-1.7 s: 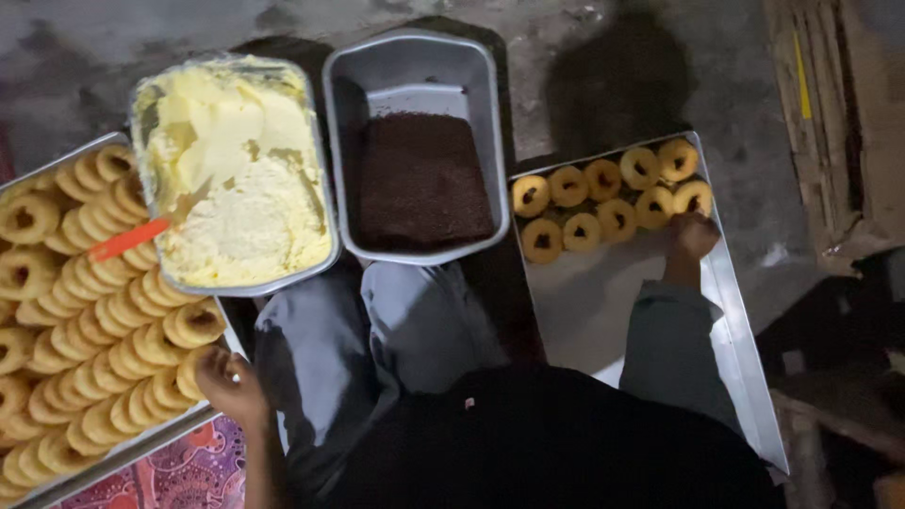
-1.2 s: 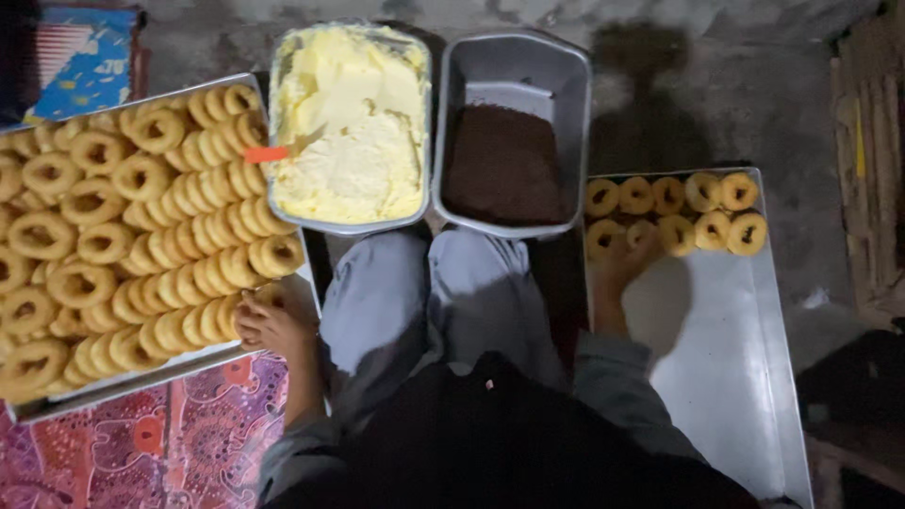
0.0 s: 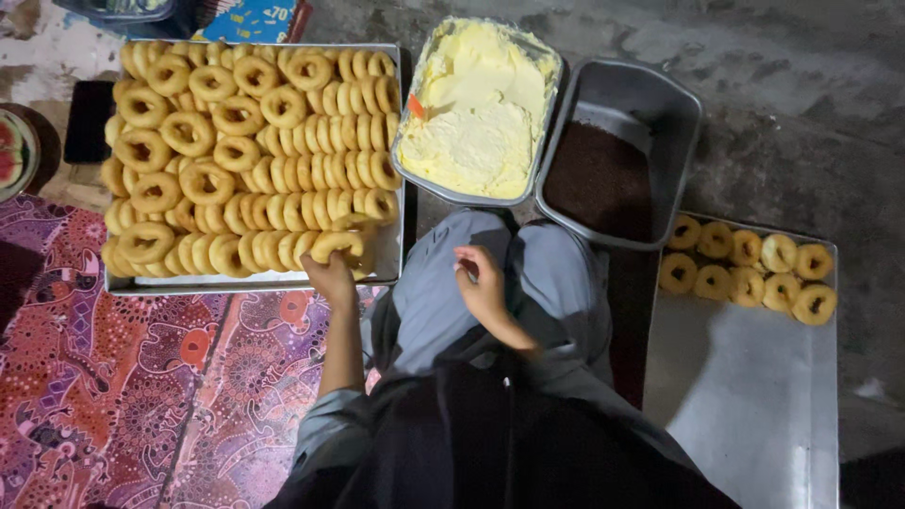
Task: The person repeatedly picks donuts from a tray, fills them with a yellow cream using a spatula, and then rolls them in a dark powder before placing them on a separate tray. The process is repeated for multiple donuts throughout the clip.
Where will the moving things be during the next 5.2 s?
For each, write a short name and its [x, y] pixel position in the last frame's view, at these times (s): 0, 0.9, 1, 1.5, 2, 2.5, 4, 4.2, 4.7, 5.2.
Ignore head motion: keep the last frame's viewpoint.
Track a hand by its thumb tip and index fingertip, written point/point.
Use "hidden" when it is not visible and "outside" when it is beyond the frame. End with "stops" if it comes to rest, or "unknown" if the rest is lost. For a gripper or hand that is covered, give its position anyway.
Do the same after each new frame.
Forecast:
golden ring donut: [337, 247] [430, 230] [450, 236] [463, 139] [448, 167] [444, 172] [623, 166] [632, 171] [703, 318] [672, 302]
golden ring donut: hidden [443, 253] [434, 228] [425, 203] [430, 198] [421, 189] hidden hidden hidden hidden
left hand: [332, 248]/[318, 243] [424, 234]/[418, 221] [421, 224]/[423, 216] [398, 195]/[419, 184] [400, 191]/[422, 180] [401, 187]/[421, 175] [593, 164]/[611, 168] [610, 163]/[625, 171] [487, 205]/[487, 198] [378, 240]/[364, 236]
right hand: [457, 264]/[457, 251] [466, 236]/[457, 222] [462, 236]/[459, 218] [461, 165]/[456, 145] [459, 180]/[454, 159] [463, 189]/[448, 179] [648, 184]/[656, 167] [655, 178]/[664, 168] [719, 312]/[722, 315] [683, 295]/[698, 317]

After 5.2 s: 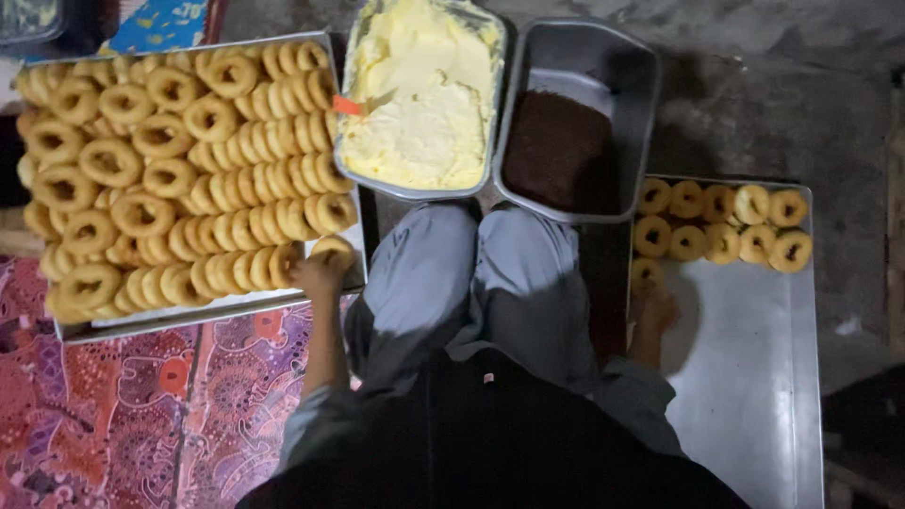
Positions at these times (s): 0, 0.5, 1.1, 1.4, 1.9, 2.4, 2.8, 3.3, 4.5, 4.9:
golden ring donut: [332, 254] [315, 258] [406, 240] [389, 212] [404, 151] [413, 152] [408, 152] [410, 184] [599, 161] [704, 286]
golden ring donut: hidden hidden [393, 267] [370, 244] [375, 219] [380, 215] [382, 204] [406, 209] hidden hidden
left hand: [336, 253]/[322, 251] [322, 260]/[293, 262] [370, 233]/[403, 228] [341, 227]/[372, 221] [348, 216]/[367, 200] [350, 213]/[371, 195] [352, 210]/[372, 191] [386, 199]/[403, 183] [565, 159]/[570, 158] [477, 196]/[472, 174]
right hand: [657, 268]/[674, 287] [537, 253]/[548, 237] [414, 265]/[415, 242] [399, 237]/[391, 218] [404, 191]/[389, 173] [403, 184]/[393, 172] [405, 177]/[396, 158] [438, 201]/[425, 187] [595, 180]/[607, 166] [708, 281]/[714, 277]

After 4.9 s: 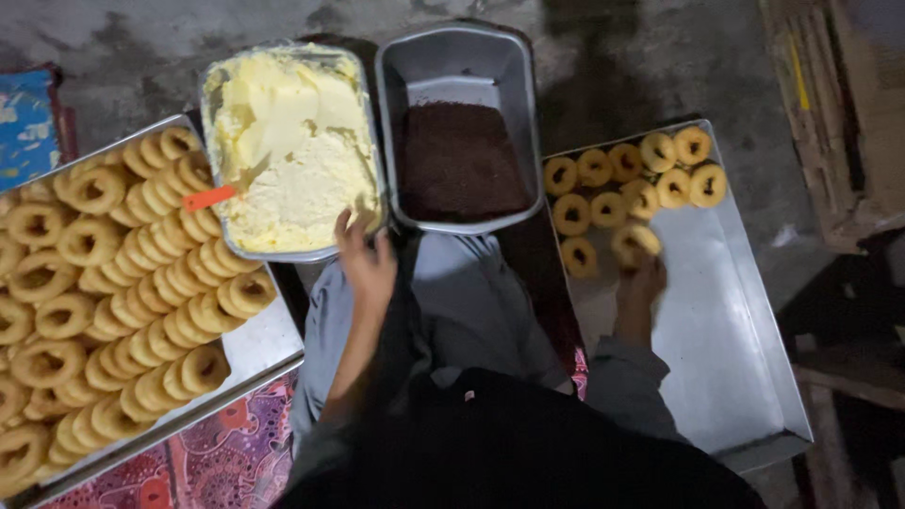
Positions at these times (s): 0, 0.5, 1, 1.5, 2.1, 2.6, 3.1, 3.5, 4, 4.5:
golden ring donut: [635, 245] [605, 246] stops
golden ring donut: hidden hidden [281, 331] [293, 312] [283, 213] [296, 191] [265, 265] [278, 263] [367, 216] [488, 174]
golden ring donut: hidden hidden hidden hidden [305, 317] [285, 276] [282, 285] [288, 279] [369, 238] [444, 189]
left hand: [379, 236]/[365, 217] [205, 369]/[158, 396] [266, 334]/[253, 336] [296, 318]/[328, 296] [260, 309]/[300, 290] [248, 278]/[273, 257] [243, 276]/[268, 251] [257, 268]/[281, 245] [352, 234]/[364, 216] [438, 180]/[435, 172]
right hand: [636, 239]/[642, 232] [616, 227]/[634, 228] [363, 328]/[337, 326] [314, 333]/[300, 325] [295, 238]/[283, 224] [300, 225]/[283, 216] [291, 257]/[270, 243] [307, 259]/[290, 244] [383, 232]/[373, 216] [498, 172]/[497, 163]

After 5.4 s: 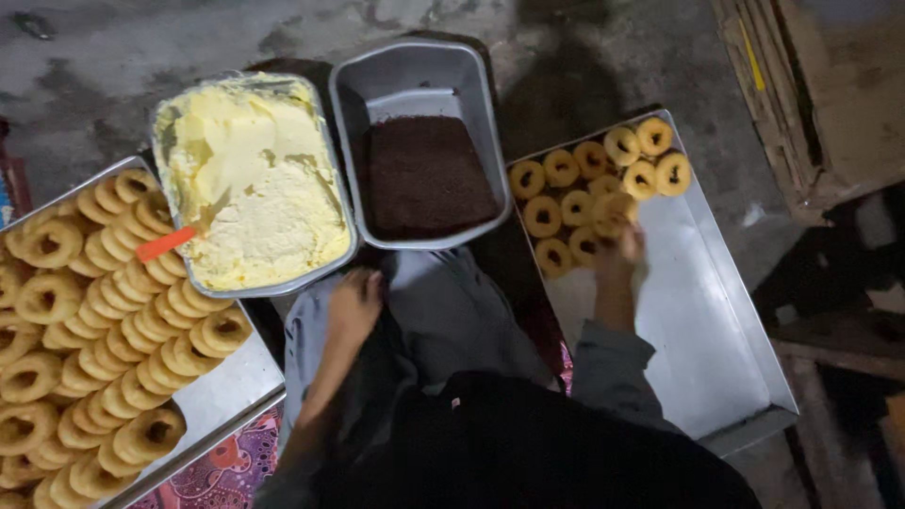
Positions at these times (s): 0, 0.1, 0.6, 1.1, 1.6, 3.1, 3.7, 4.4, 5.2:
golden ring donut: [614, 215] [641, 230] [620, 227] stops
row of golden donuts: [88, 469] [88, 469] [88, 469] [88, 469] [88, 469] [101, 469] [232, 392] [189, 418] [189, 418]
golden ring donut: hidden hidden hidden hidden hidden hidden [158, 420] [288, 350] [245, 254]
golden ring donut: hidden hidden hidden hidden hidden hidden hidden [268, 359] [256, 335]
left hand: [374, 275]/[373, 269] [354, 304]/[349, 292] [321, 278]/[293, 277] [390, 309]/[337, 284] [273, 406]/[237, 394] outside [151, 423]/[121, 448] [271, 358]/[253, 350] [214, 337]/[246, 316]
right hand: [624, 219]/[623, 208] [654, 232]/[657, 225] [635, 216]/[651, 213] [426, 300]/[429, 270] [456, 298]/[458, 268] [449, 282]/[454, 257] [444, 285]/[448, 262] [303, 374]/[293, 353] [260, 278]/[241, 269]

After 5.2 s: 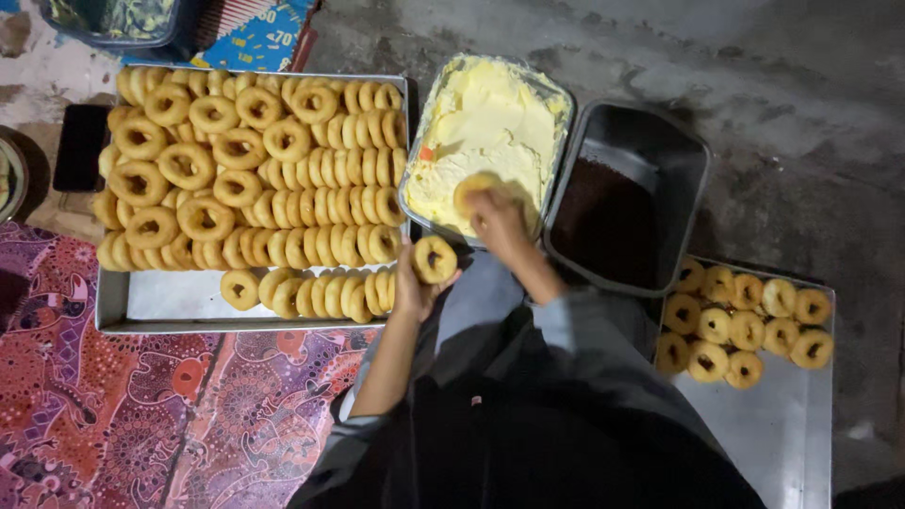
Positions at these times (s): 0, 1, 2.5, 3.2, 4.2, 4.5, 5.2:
golden ring donut: [477, 195] [447, 232] [634, 242] [623, 229] [678, 384] [671, 389] [671, 389]
golden ring donut: [433, 260] [439, 253] [580, 237] hidden hidden hidden hidden
golden ring donut: hidden hidden hidden hidden [399, 286] [404, 283] [515, 331]
golden ring donut: hidden hidden hidden hidden [384, 287] [391, 284] [484, 357]
left hand: [407, 241]/[432, 240] [421, 233]/[447, 226] [576, 235]/[579, 235] [605, 229]/[618, 226] [408, 298]/[381, 290] [425, 285]/[399, 274] [481, 336]/[490, 327]
right hand: [472, 219]/[466, 204] [474, 229]/[464, 217] [628, 244]/[631, 233] [642, 240]/[665, 221] [684, 379]/[713, 388] [604, 343]/[609, 334] [541, 340]/[521, 322]

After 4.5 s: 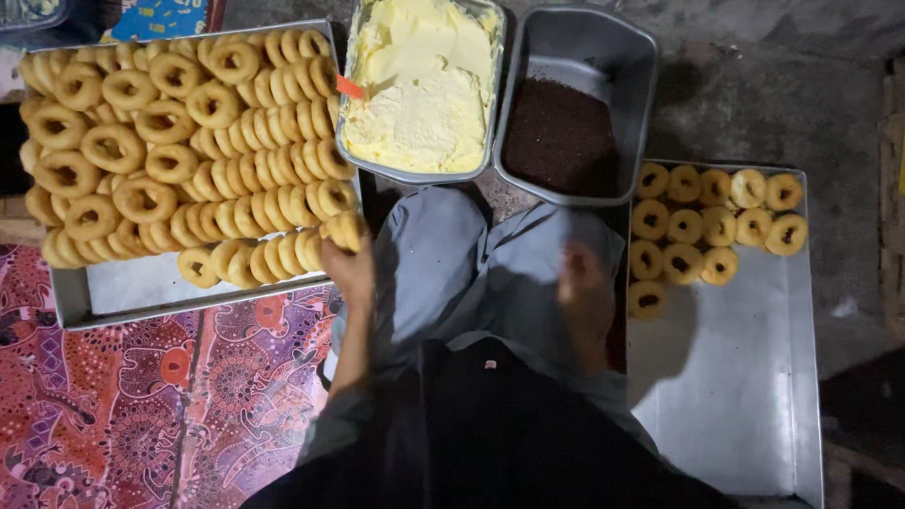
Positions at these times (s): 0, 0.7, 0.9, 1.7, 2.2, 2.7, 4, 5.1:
golden ring donut: [348, 232] [465, 262] [492, 253] [360, 183] [391, 134] [431, 110] [574, 142] [692, 190]
golden ring donut: [334, 235] [441, 294] [389, 263] [379, 214] [373, 186] [373, 179] [532, 134] hidden
left hand: [370, 231]/[341, 224] [434, 273]/[444, 263] [372, 252]/[401, 242] [340, 187]/[360, 172] [349, 182]/[366, 168] [349, 181]/[367, 166] [532, 140]/[527, 141] [542, 160]/[538, 123]
right hand: [562, 262]/[566, 252] [491, 267]/[470, 252] [525, 245]/[500, 239] [381, 189]/[367, 172] [400, 165]/[383, 145] [414, 141]/[402, 122] [580, 148]/[581, 136] [700, 203]/[697, 194]

